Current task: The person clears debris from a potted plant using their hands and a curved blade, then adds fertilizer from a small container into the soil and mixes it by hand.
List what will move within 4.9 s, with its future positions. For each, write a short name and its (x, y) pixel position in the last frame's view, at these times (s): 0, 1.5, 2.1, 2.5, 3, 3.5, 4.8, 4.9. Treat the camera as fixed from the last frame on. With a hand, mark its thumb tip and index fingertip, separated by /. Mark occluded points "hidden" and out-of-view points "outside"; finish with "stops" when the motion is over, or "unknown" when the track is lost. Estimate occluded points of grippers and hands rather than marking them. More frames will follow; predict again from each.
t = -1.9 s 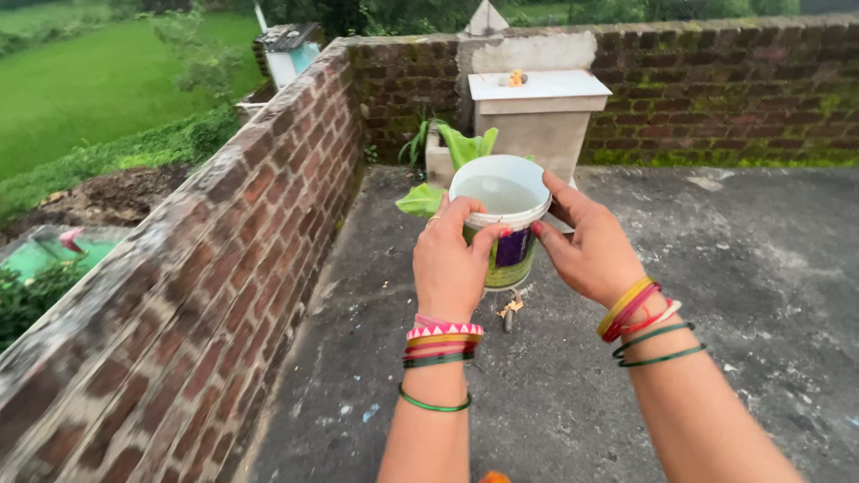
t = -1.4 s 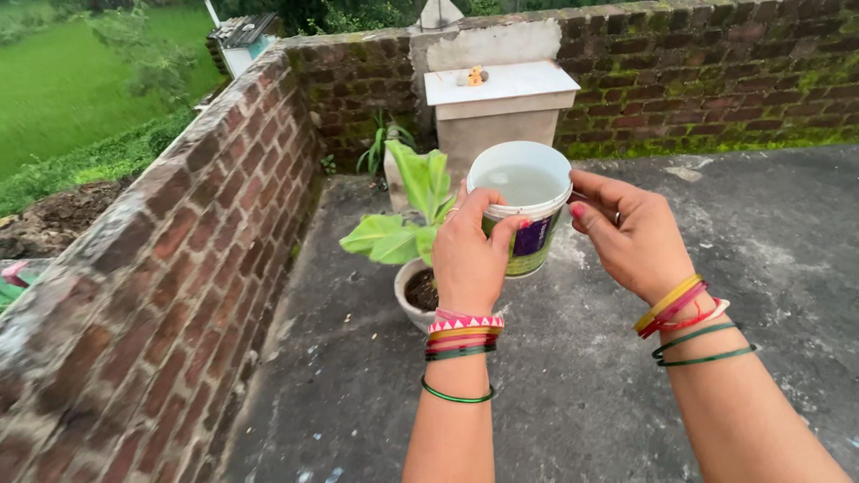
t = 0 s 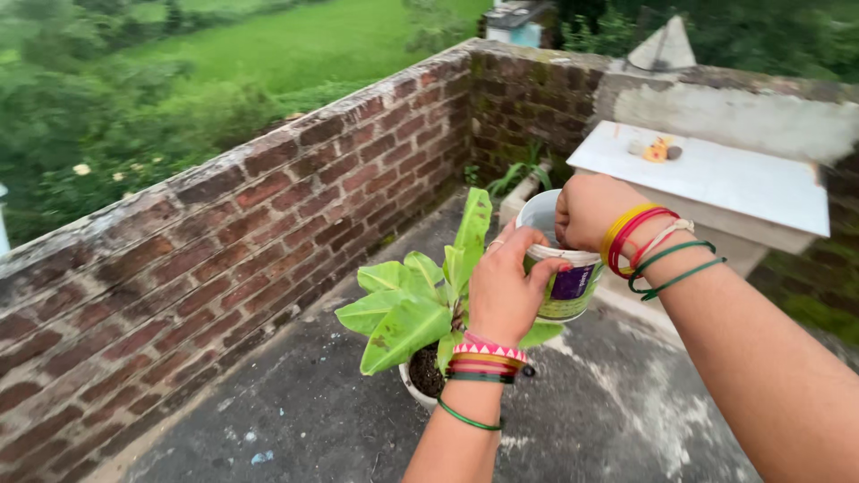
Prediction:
small white tub with green and purple label: (561, 262) (332, 396) (378, 444) (399, 410) (406, 406) (411, 405) (405, 402) (405, 401)
left hand: (564, 259)/(541, 244) (358, 422)/(342, 423) (384, 448)/(373, 445) (402, 417)/(392, 414) (410, 413)/(400, 408) (412, 408)/(402, 404) stops
right hand: (566, 238)/(569, 232) (333, 395)/(324, 392) (371, 434)/(367, 426) (393, 385)/(394, 383) (410, 336)/(411, 335) (414, 388)/(413, 385) (385, 331)/(389, 329) (385, 320)/(387, 319)

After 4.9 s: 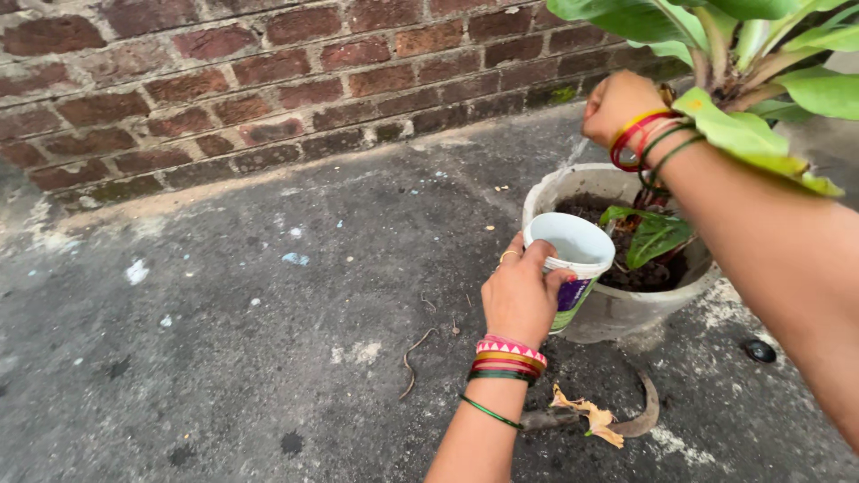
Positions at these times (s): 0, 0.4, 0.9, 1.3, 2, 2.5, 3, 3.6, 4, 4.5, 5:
small white tub with green and purple label: (569, 264) (570, 266) (570, 269) (565, 265) (569, 265) (564, 265) (551, 277) (572, 256) (562, 257) (573, 263) (599, 339)
left hand: (571, 272)/(548, 256) (572, 274)/(550, 259) (574, 273)/(552, 257) (571, 272)/(551, 255) (569, 272)/(546, 253) (562, 272)/(540, 255) (547, 269)/(528, 253) (553, 271)/(514, 239) (528, 266)/(485, 240) (541, 271)/(492, 248) (562, 255)/(553, 254)
right hand: (590, 114)/(594, 114) (586, 170)/(578, 172) (579, 217)/(581, 220) (638, 141)/(638, 143) (600, 176)/(603, 179) (617, 176)/(621, 171) (568, 279)/(572, 238) (581, 248)/(595, 245) (559, 244)/(571, 235) (574, 246)/(579, 243) (577, 308)/(586, 277)

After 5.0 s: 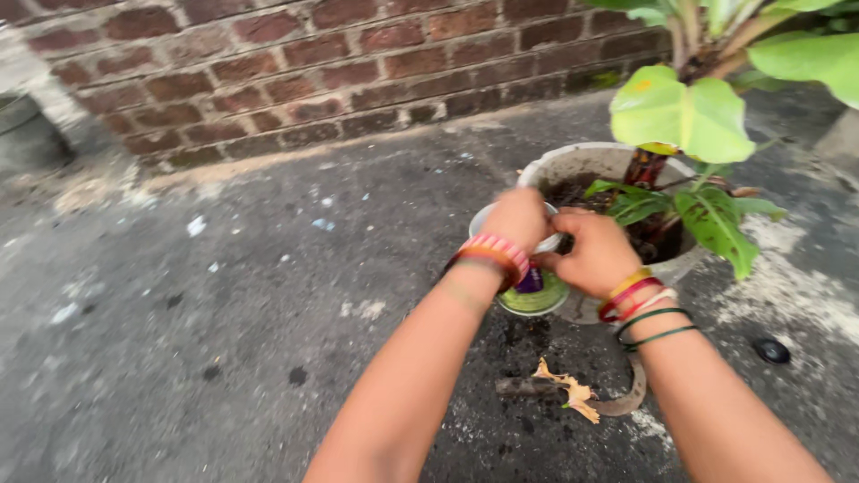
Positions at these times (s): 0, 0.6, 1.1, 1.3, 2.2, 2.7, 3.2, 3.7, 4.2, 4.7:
small white tub with green and purple label: (529, 271) (615, 296) (651, 295) (599, 287) (460, 324) (445, 326) stops
left hand: (540, 217)/(535, 218) (596, 191)/(604, 186) (616, 170)/(620, 169) (583, 203)/(562, 191) (442, 305)/(446, 306) (551, 209)/(519, 193) (561, 218)/(522, 188) (562, 236)/(516, 214) (566, 228)/(519, 197) (590, 257)/(519, 225)
right hand: (539, 260)/(550, 233) (630, 295)/(643, 273) (668, 290)/(679, 274) (623, 286)/(629, 271) (506, 314)/(509, 306) (631, 256)/(654, 253) (683, 260)/(704, 263) (689, 249)/(756, 245) (678, 271)/(760, 266) (707, 248)/(750, 244)

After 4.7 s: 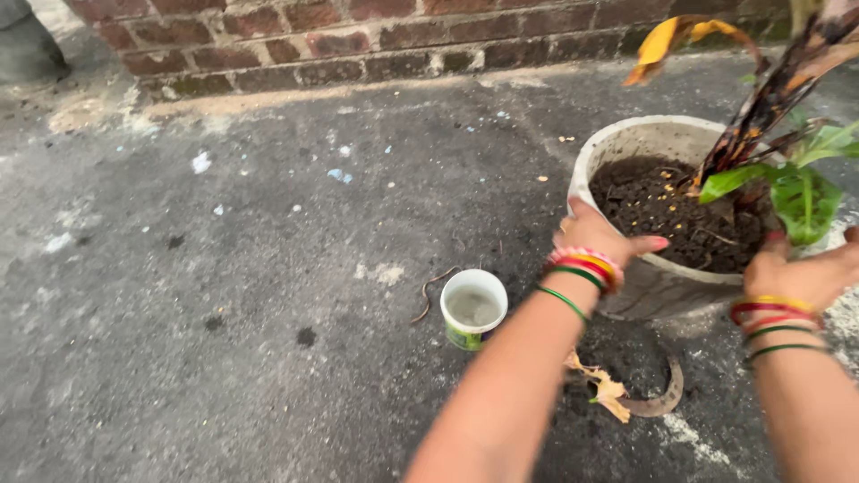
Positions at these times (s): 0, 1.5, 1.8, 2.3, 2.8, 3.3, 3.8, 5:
small white tub with green and purple label: (472, 309) (541, 221) (568, 231) (581, 242) (593, 235) (599, 239) (593, 230) (600, 237)
left hand: (651, 244)/(564, 201) (517, 204)/(512, 204) (546, 208)/(536, 211) (572, 208)/(554, 216) (567, 210)/(559, 217) (574, 210)/(565, 222) stops
right hand: (772, 244)/(823, 243) (704, 66)/(690, 65) (713, 99)/(717, 104) (583, 238)/(585, 243) (750, 90)/(749, 83) (624, 225)/(610, 225) (664, 108)/(657, 111) (649, 166)/(660, 164)

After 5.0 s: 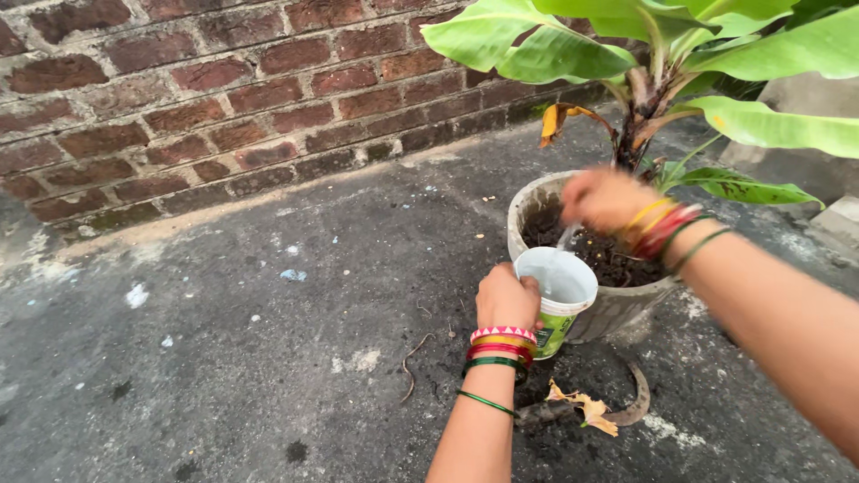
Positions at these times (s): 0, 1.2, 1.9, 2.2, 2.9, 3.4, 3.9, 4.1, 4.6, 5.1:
small white tub with green and purple label: (553, 298) (559, 302) (554, 296) (552, 296) (552, 298) (555, 307) (593, 342) (616, 338) (610, 322) (610, 317)
left hand: (527, 278)/(521, 283) (531, 278)/(525, 283) (526, 273)/(522, 280) (526, 271)/(523, 277) (524, 277)/(520, 278) (515, 285)/(523, 283) (565, 306)/(561, 303) (567, 310)/(560, 309) (592, 175)/(586, 166) (579, 211)/(569, 202)
right hand: (571, 223)/(578, 219) (566, 210)/(571, 209) (569, 204)/(561, 204) (544, 305)/(532, 295) (575, 139)/(577, 139) (578, 327)/(574, 295) (589, 351)/(596, 315) (609, 346)/(617, 311) (617, 325)/(629, 301) (620, 318)/(634, 299)

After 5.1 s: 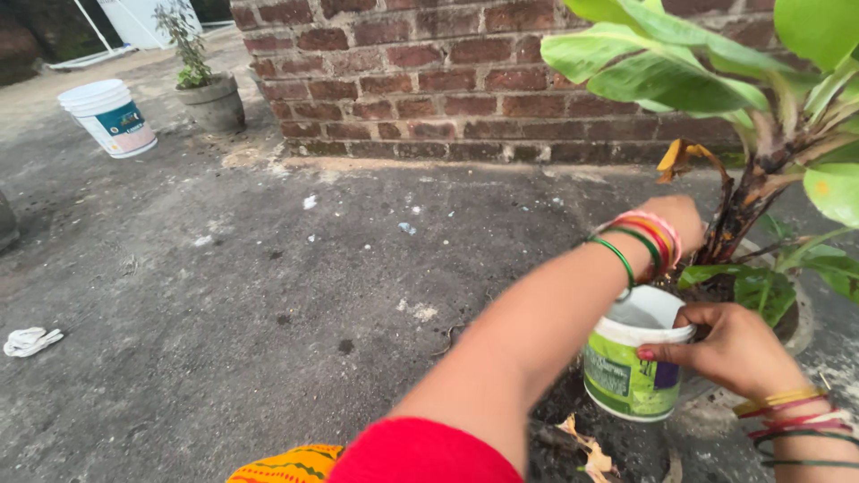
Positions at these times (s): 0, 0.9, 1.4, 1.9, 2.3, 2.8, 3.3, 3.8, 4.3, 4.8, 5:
small white tub with green and purple label: (635, 353) (636, 357) (623, 340) (615, 328) (637, 314) (636, 308) (639, 312) (646, 302) (651, 314) (643, 321) (643, 312)
left hand: (674, 258)/(670, 248) (725, 197)/(715, 198) (608, 294)/(587, 294) (593, 292)/(593, 301) (612, 294)/(606, 295) (612, 287)/(603, 291) (620, 284)/(613, 287) (625, 280)/(616, 284) (626, 289)/(616, 291) stops
right hand: (642, 355)/(673, 349) (644, 357)/(672, 348) (635, 344)/(666, 341) (641, 319)/(635, 305) (676, 314)/(670, 309) (672, 311)/(669, 307) (655, 318)/(651, 316) (666, 312)/(658, 302) (682, 297)/(672, 288) (673, 309)/(669, 306) (722, 246)/(725, 238)

